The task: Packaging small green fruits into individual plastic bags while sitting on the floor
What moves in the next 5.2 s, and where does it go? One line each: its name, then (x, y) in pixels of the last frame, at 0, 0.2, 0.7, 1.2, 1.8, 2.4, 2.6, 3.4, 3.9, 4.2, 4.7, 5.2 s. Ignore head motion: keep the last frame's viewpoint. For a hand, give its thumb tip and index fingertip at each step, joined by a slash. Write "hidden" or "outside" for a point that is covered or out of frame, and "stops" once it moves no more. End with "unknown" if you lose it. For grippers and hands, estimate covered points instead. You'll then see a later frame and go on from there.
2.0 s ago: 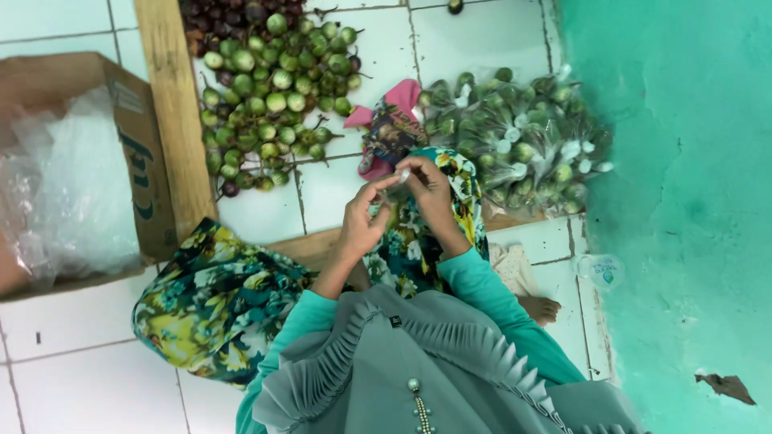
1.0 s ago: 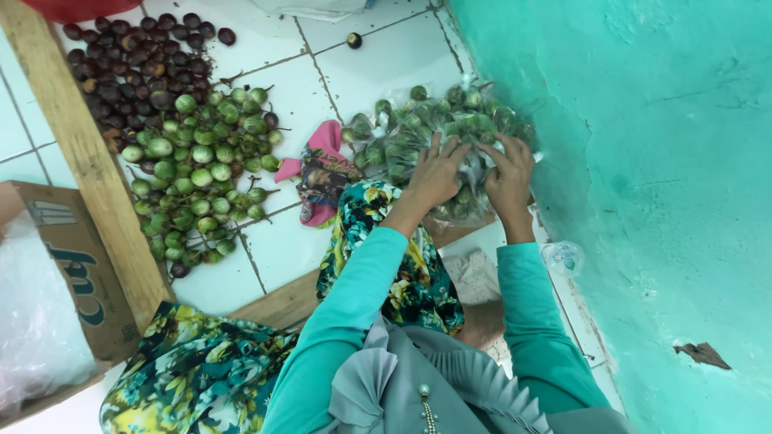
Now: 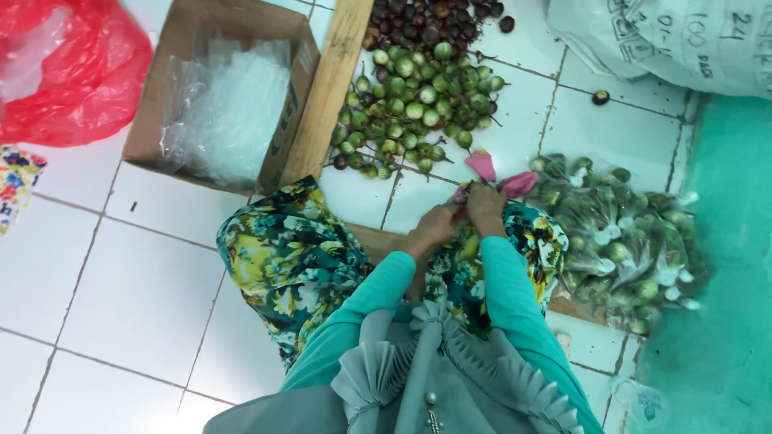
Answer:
pink patterned cloth: (489, 186) (482, 184) (480, 181) (480, 181) (480, 181) (484, 175) (483, 178) (478, 180) (466, 164) (460, 188) (456, 177) (467, 189)
small clear plastic bag: hidden hidden hidden (244, 123) (283, 109) (401, 202) (361, 188) stops
small green fruit: hidden hidden hidden hidden hidden hidden hidden (400, 94) (417, 126) (429, 148) (450, 188) (406, 176)
left hand: (463, 223)/(463, 208) (424, 192)/(434, 181) (238, 120)/(232, 108) (251, 121)/(247, 120) (250, 132)/(252, 130) (371, 195)/(369, 192) (371, 185)/(369, 178) (412, 110)/(409, 97) (451, 162)/(451, 156) (457, 186)/(457, 182) (465, 179)/(458, 171) (410, 163)/(411, 160)
right hand: (475, 194)/(474, 194) (476, 195)/(474, 185) (338, 165)/(328, 156) (266, 145)/(249, 128) (303, 131)/(327, 104) (454, 202)/(459, 181) (468, 190)/(467, 178) (509, 176)/(500, 169) (473, 169)/(485, 145) (482, 170)/(483, 158) (471, 169)/(472, 169) (488, 158)/(491, 172)

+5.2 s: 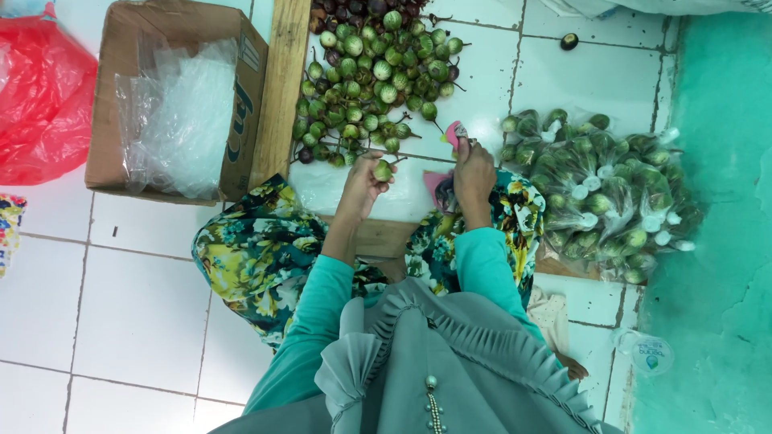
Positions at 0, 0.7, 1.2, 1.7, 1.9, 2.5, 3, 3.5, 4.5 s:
pink patterned cloth: (446, 175) (427, 171) (443, 163) (445, 163) (445, 163) (445, 163) (447, 160) (448, 164) (476, 157)
small clear plastic bag: (338, 190) (338, 190) (344, 193) (344, 194) (343, 193) (381, 212) (399, 211) stops
small green fruit: (382, 171) (403, 172) (417, 160) (399, 182) (387, 183) (331, 214) (352, 206) stops
small green fruit: hidden hidden hidden hidden hidden hidden hidden (311, 105) (440, 168)
left hand: (379, 160)/(381, 155) (390, 175)/(382, 170) (382, 185)/(380, 184) (385, 184)/(384, 180) (386, 184)/(385, 180) (353, 205)/(352, 201) (319, 140)/(319, 131) (319, 118)/(320, 102) (440, 167)/(440, 152)
right hand: (462, 140)/(469, 153) (412, 163)/(410, 167) (431, 152)/(431, 164) (406, 167)/(416, 183) (400, 179)/(398, 172) (419, 156)/(412, 148) (435, 174)/(434, 168) (446, 165)/(436, 161) (457, 156)/(456, 142)

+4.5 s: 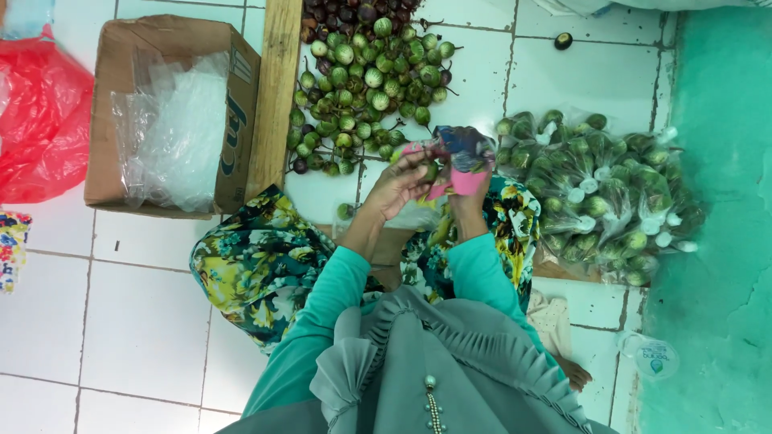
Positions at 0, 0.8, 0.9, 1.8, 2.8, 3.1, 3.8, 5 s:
pink patterned cloth: (462, 159) (460, 145) (455, 142) (452, 146) (445, 149) (445, 149) (445, 149) (419, 166)
small clear plastic bag: (401, 217) (401, 217) (401, 217) (401, 217) (356, 194) (354, 191) (410, 237) (410, 237)
small green fruit: (427, 171) (401, 176) (403, 174) (460, 142) (360, 168) (365, 183) (374, 218) (374, 218)
left hand: (427, 170)/(427, 155) (405, 173)/(386, 154) (404, 172)/(385, 153) (438, 206)/(449, 195) (354, 194)/(349, 190) (338, 197)/(333, 194) (338, 255)/(346, 247) (383, 170)/(371, 136)
right hand: (443, 158)/(442, 145) (472, 146)/(484, 124) (458, 152)/(468, 130) (478, 142)/(475, 139) (354, 182)/(352, 176) (359, 173)/(342, 168) (377, 208)/(372, 205) (424, 180)/(420, 155)

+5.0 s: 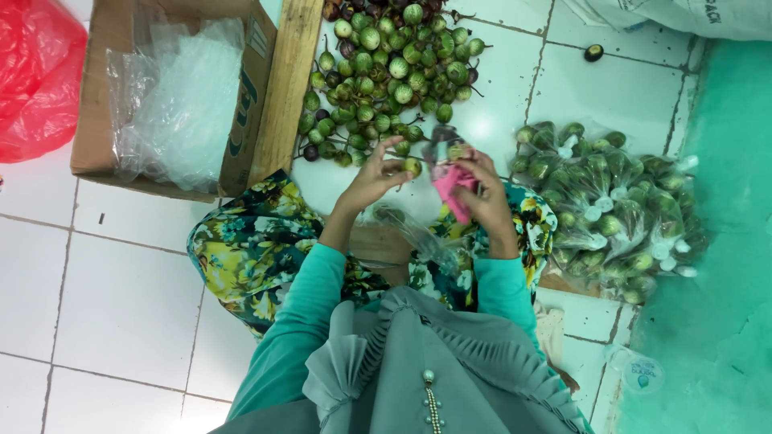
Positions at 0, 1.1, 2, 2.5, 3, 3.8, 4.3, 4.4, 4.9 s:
pink patterned cloth: (451, 175) (448, 192) (457, 162) stops
small clear plastic bag: (416, 234) (416, 234) (416, 234) (429, 230) (415, 227) (391, 209) (401, 203) (398, 199) (397, 187)
small yellowish green fruit: (411, 168) hidden (443, 188) (488, 244) (442, 242) (382, 209) hidden hidden hidden
left hand: (412, 174)/(401, 136) (438, 182)/(438, 184) (433, 182)/(428, 185) (478, 265)/(448, 281) (437, 248)/(415, 264) (370, 201)/(368, 221) (382, 197)/(376, 217) (382, 190)/(375, 209) (383, 165)/(379, 182)
right hand: (453, 190)/(453, 164) (449, 181)/(453, 181) (453, 186)/(454, 180) (504, 241)/(508, 242) (458, 235)/(457, 234) (388, 206)/(391, 203) (397, 189)/(405, 188) (393, 186)/(403, 184) (385, 204)/(390, 200)

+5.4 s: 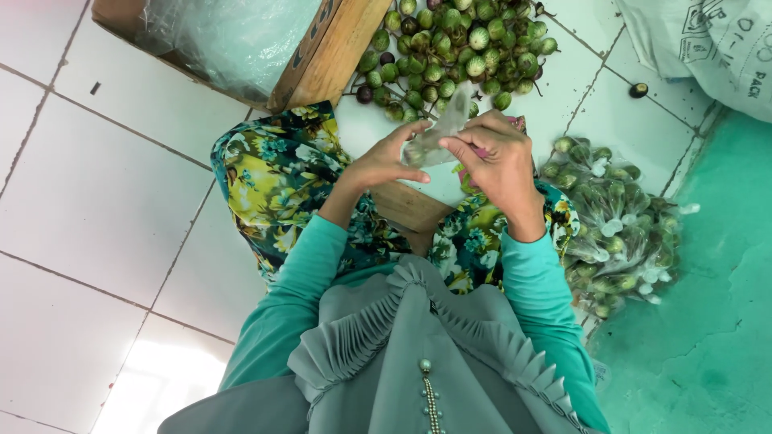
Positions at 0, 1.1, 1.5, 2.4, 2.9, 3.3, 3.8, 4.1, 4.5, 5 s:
small clear plastic bag: (439, 130) (442, 193) (455, 197) (459, 195) (457, 195) (456, 200) (452, 209) (446, 205) (441, 219) (455, 208)
left hand: (434, 182)/(429, 125) (454, 217)/(455, 234) (460, 219)/(457, 231) (450, 200)/(441, 215) (456, 201)/(443, 221) (463, 208)/(449, 224) (455, 191)/(456, 223) (445, 201)/(440, 217) (450, 211)/(437, 225) (444, 207)/(434, 227)
right hand: (444, 139)/(453, 150) (463, 203)/(511, 113) (506, 161)/(507, 151) (501, 194)/(492, 158) (514, 176)/(505, 162) (473, 187)/(475, 186) (473, 194)/(471, 190) (515, 179)/(513, 173) (450, 216)/(448, 198) (490, 206)/(497, 188)

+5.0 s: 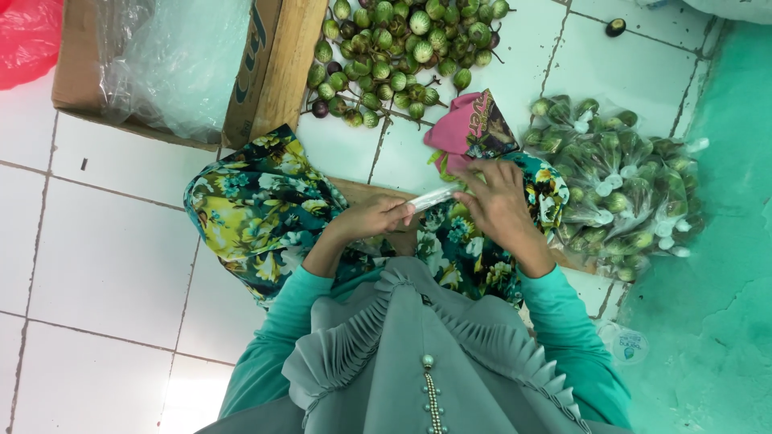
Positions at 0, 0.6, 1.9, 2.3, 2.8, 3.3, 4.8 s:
small clear plastic bag: (422, 204) (424, 222) (409, 209) (395, 184) (395, 187) (394, 189) (408, 186)
left hand: (410, 206)/(405, 227) (412, 217)/(410, 234) (409, 211)/(421, 189) (391, 168)/(397, 157) (397, 178)/(393, 172) (395, 175)/(389, 176) (402, 181)/(407, 171)
right hand: (455, 194)/(458, 175) (448, 222)/(435, 239) (423, 196)/(428, 199) (400, 169)/(398, 174) (399, 178)/(397, 177) (399, 178)/(397, 164) (408, 175)/(408, 168)

